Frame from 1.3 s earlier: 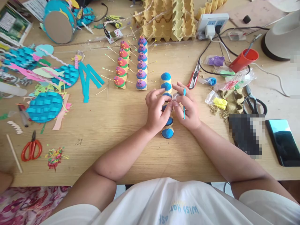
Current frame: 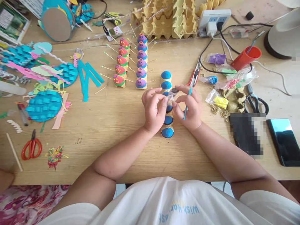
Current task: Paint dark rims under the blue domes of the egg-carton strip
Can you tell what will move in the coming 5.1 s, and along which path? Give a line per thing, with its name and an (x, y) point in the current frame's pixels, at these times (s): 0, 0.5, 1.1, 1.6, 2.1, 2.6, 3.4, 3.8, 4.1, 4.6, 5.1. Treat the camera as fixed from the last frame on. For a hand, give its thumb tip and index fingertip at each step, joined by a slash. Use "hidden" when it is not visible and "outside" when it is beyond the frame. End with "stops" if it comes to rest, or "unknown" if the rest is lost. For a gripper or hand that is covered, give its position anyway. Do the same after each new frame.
thin blue sculpting tool: (187, 104) (192, 103) (193, 101) (191, 104) (193, 104) (190, 104) (189, 103) (187, 103) (191, 103) (190, 102) (189, 101)
small clear bag of black clay: (171, 96) (170, 96) (173, 96) (173, 100) (176, 104) (172, 100) (172, 105) (172, 102) (173, 99) (173, 94) (174, 95)
left hand: (166, 98)/(165, 100) (163, 97)/(164, 99) (168, 99)/(168, 96) (169, 103)/(169, 98) (178, 109)/(175, 102) (171, 105)/(171, 96) (170, 103)/(171, 100) (169, 100)/(168, 97) (164, 97)/(164, 96) (172, 103)/(159, 87) (169, 100)/(160, 89)
right hand: (171, 104)/(173, 104) (179, 94)/(177, 94) (183, 92)/(181, 92) (181, 94)/(178, 98) (181, 94)/(185, 104) (176, 100)/(175, 94) (175, 99)/(177, 100) (171, 103)/(173, 99) (178, 96)/(178, 95) (175, 100)/(179, 95) (174, 101)/(178, 95)

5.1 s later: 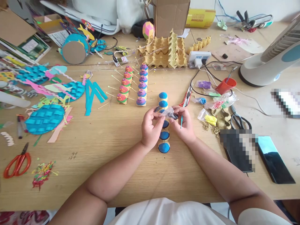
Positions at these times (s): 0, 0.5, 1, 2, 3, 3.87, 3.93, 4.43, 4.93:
left hand: (165, 117)/(157, 107) (166, 118)/(161, 109) (167, 117)/(162, 112) (148, 118)/(165, 115) (152, 119)/(167, 115) (169, 120)/(169, 119) (169, 120)/(168, 119) (159, 117)/(167, 117) unknown
right hand: (170, 118)/(173, 113) (168, 119)/(168, 118) (169, 117)/(169, 119) (168, 118)/(168, 110) (170, 118)/(170, 117) (169, 119)/(169, 121) (170, 119)/(169, 121) (169, 119)/(167, 118) (168, 119)/(167, 117)

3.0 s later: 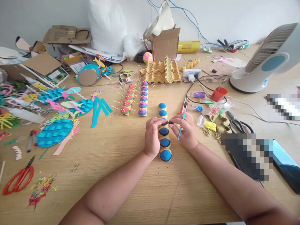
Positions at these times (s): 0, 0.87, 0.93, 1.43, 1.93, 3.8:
left hand: (152, 125)/(166, 122) (168, 126)/(168, 125) (168, 125)/(168, 125) (158, 123)/(167, 124) unknown

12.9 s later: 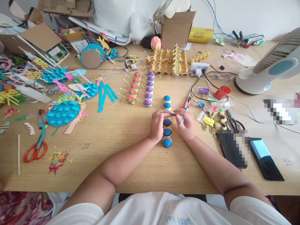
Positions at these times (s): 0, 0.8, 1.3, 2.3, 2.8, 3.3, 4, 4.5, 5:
left hand: (160, 113)/(171, 116) (168, 114)/(169, 117) (161, 112)/(170, 116) (162, 112)/(169, 117) (162, 112)/(170, 116) (163, 113)/(171, 116) (166, 113)/(167, 112) (169, 114)/(168, 115) (170, 115)/(169, 114)
right hand: (176, 115)/(174, 116) (169, 119)/(170, 115) (173, 116)/(173, 115) (172, 116)/(172, 116) (172, 116)/(172, 116) (172, 115)/(172, 116) (174, 115)/(173, 117) (172, 117)/(172, 119) (175, 116)/(174, 124)

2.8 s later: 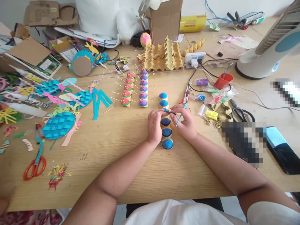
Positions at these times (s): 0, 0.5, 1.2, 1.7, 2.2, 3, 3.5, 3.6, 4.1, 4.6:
left hand: (157, 112)/(167, 115) (158, 112)/(169, 114) (161, 112)/(164, 110) (165, 113)/(165, 114) (167, 113)/(166, 113) (163, 112)/(163, 110) (168, 114)/(166, 114) (168, 115)/(166, 111) (169, 115)/(168, 113) (169, 115)/(169, 112)
right hand: (169, 114)/(169, 114) (169, 113)/(170, 115) (171, 113)/(170, 115) (169, 115)/(169, 117) (171, 113)/(173, 122) (170, 112)/(168, 113) (172, 113)/(171, 122) (173, 113)/(172, 122) (170, 114)/(170, 117) (171, 113)/(171, 120)

